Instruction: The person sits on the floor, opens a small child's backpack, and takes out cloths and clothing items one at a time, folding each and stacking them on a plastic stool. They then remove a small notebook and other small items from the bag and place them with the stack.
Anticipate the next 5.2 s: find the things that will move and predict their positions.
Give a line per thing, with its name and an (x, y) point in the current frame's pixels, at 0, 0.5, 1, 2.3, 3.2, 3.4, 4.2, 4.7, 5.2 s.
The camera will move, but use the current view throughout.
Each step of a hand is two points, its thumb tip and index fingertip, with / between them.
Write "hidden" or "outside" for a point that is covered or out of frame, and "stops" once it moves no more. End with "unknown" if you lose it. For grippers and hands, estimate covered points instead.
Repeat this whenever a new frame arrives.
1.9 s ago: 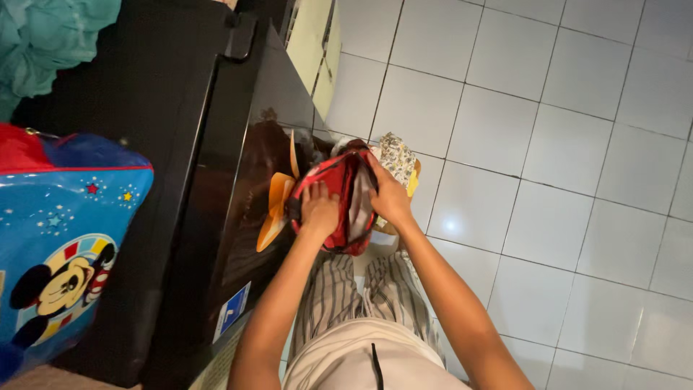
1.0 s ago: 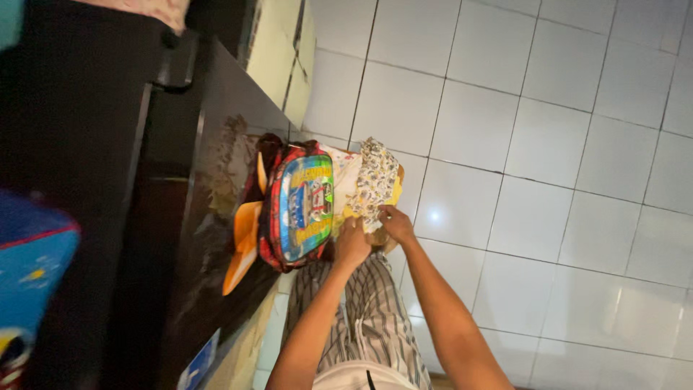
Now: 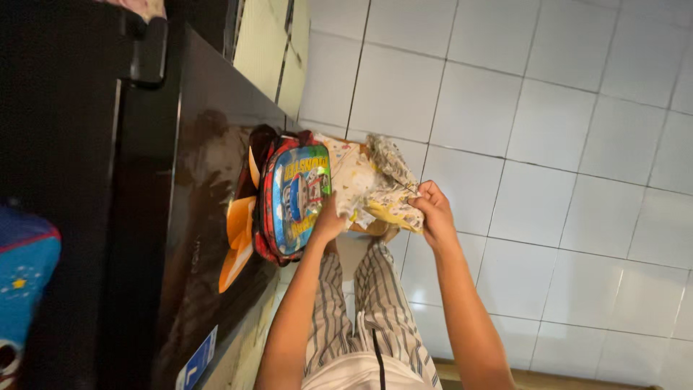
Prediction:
patterned baby romper with yellow sleeves: (395, 195) (400, 216) (379, 230) (441, 211) (365, 186) (365, 186) (367, 184) (365, 185) (381, 195)
left hand: (354, 205)/(339, 173) (387, 219)/(393, 206) (377, 164)/(376, 156) (381, 200)/(375, 191) (319, 208)/(309, 191) (343, 213)/(347, 195) (325, 193)/(323, 188) (321, 219)/(321, 213) (322, 209)/(320, 208)
right hand: (410, 199)/(419, 193) (423, 181)/(425, 176) (367, 228)/(390, 191) (524, 165)/(521, 162) (387, 179)/(386, 172) (376, 205)/(373, 196) (362, 227)/(373, 212) (389, 217)/(389, 213) (435, 223)/(437, 222)

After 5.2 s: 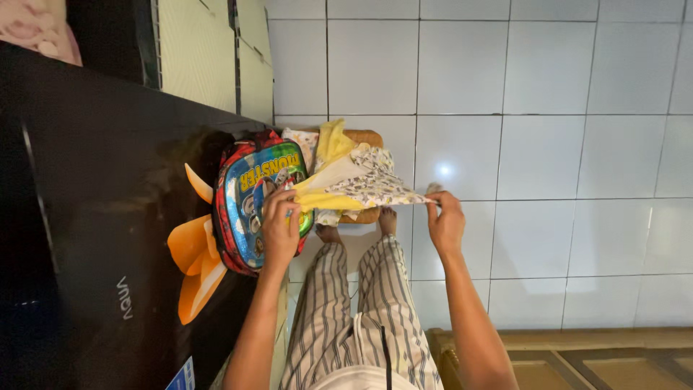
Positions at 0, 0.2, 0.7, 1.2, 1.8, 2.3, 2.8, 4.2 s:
patterned baby romper with yellow sleeves: (357, 182) (351, 179) (352, 128) (340, 182) (346, 172) (346, 171) stops
left hand: (298, 208)/(295, 207) (283, 182)/(283, 181) (268, 156)/(269, 157) (293, 225)/(295, 215) (339, 205)/(337, 204) (340, 193)/(337, 189) (352, 191)/(346, 186) (351, 186)/(349, 184)
right hand: (430, 200)/(431, 198) (439, 180)/(440, 178) (436, 166)/(438, 159) (396, 215)/(395, 212) (367, 179)/(364, 175) (364, 164)/(366, 162) (360, 174)/(364, 172) (354, 188)/(357, 183)

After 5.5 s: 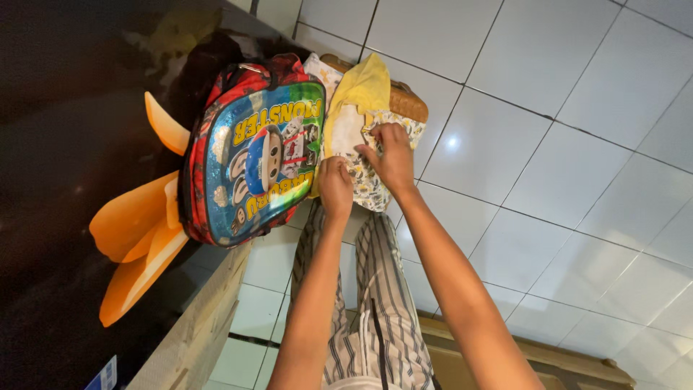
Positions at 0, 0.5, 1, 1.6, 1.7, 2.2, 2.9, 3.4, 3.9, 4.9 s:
patterned baby romper with yellow sleeves: (364, 134) (365, 130) (370, 128) (369, 128) (370, 128) (372, 128) (366, 151) (389, 176) (412, 219) (516, 194)
left hand: (343, 158)/(343, 152) (343, 143)/(337, 142) (353, 145)/(351, 142) (356, 139)/(350, 140) (353, 139)/(349, 142) (345, 149)/(336, 145) (329, 171)/(327, 161) (338, 198)/(330, 180) (300, 166)/(311, 146) (504, 70)/(510, 60)
right hand: (359, 143)/(374, 130) (369, 133)/(373, 129) (355, 148)/(362, 144) (353, 148)/(360, 148) (348, 151)/(358, 149) (350, 137)/(357, 145) (370, 98)/(368, 94) (467, 150)/(462, 147) (558, 234)/(559, 210) (666, 232)/(677, 220)

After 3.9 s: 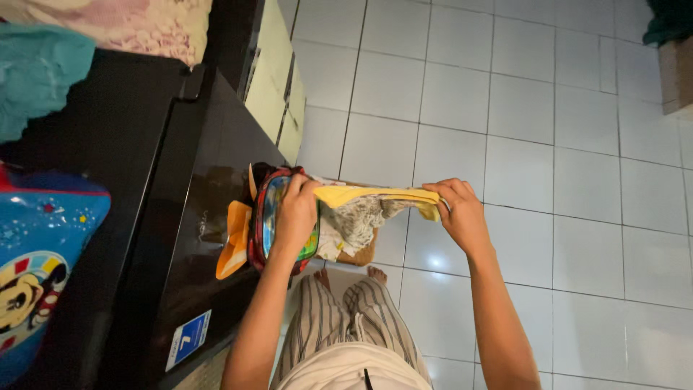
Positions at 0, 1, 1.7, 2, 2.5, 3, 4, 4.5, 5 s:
patterned baby romper with yellow sleeves: (368, 211) (416, 196) (398, 203) (354, 215) (353, 224) (350, 229) (354, 211) stops
left hand: (311, 197)/(315, 186) (386, 146)/(386, 142) (358, 171)/(362, 168) (315, 184)/(319, 182) (331, 261)/(323, 258) (321, 259)/(313, 262) (323, 220)/(316, 214) (332, 223)/(327, 219) (326, 232)/(321, 229)
right hand: (437, 204)/(426, 187) (489, 196)/(488, 189) (387, 245)/(396, 240) (323, 250)/(327, 240) (377, 252)/(376, 248) (377, 247)/(381, 245) (389, 223)/(392, 215) (366, 230)/(371, 225) (357, 234)/(366, 211)

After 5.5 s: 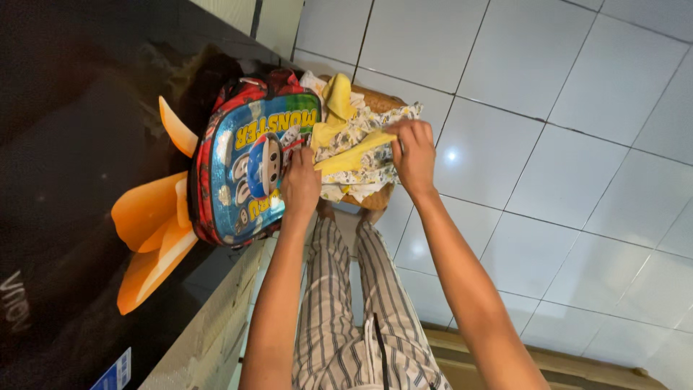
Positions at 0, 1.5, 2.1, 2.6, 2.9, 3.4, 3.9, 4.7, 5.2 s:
patterned baby romper with yellow sleeves: (357, 141) (363, 139) (361, 139) (363, 144) (370, 152) (363, 157) (350, 155) (354, 153) (363, 153)
left hand: (319, 169)/(310, 153) (317, 115)/(314, 106) (331, 75)/(327, 64) (338, 111)/(332, 97) (324, 156)/(330, 144) (315, 154)/(323, 140) (316, 150)/(311, 137) (306, 126)/(308, 107) (340, 130)/(338, 127)
right hand: (394, 141)/(392, 133) (395, 144)/(390, 131) (409, 103)/(401, 86) (432, 123)/(438, 118) (425, 152)/(430, 143) (337, 155)/(340, 134) (362, 158)/(367, 150) (333, 183)/(333, 174) (385, 147)/(391, 129)

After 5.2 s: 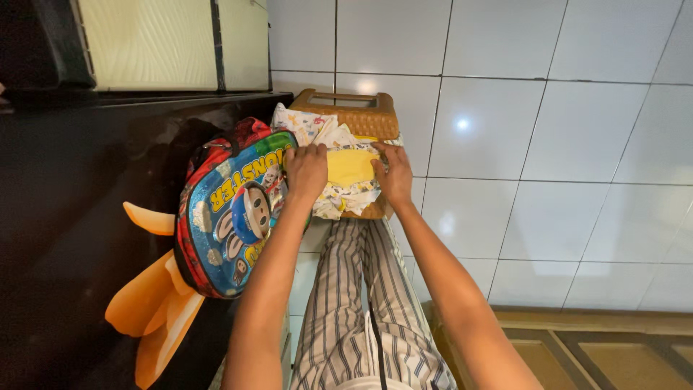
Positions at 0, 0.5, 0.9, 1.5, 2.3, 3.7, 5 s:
patterned baby romper with yellow sleeves: (351, 169) (349, 171) (342, 173) (342, 176) (364, 174) (350, 179) (341, 178)
left hand: (323, 152)/(322, 149) (363, 182)/(357, 144) (400, 168)/(410, 141) (387, 179)/(400, 153) (398, 185)/(404, 158) (394, 208)/(372, 163) (331, 180)/(323, 184)
right hand: (371, 158)/(373, 139) (367, 173)/(371, 142) (403, 172)/(400, 160) (413, 150)/(411, 159) (417, 164)/(444, 149) (389, 176)/(395, 162) (327, 184)/(313, 162)

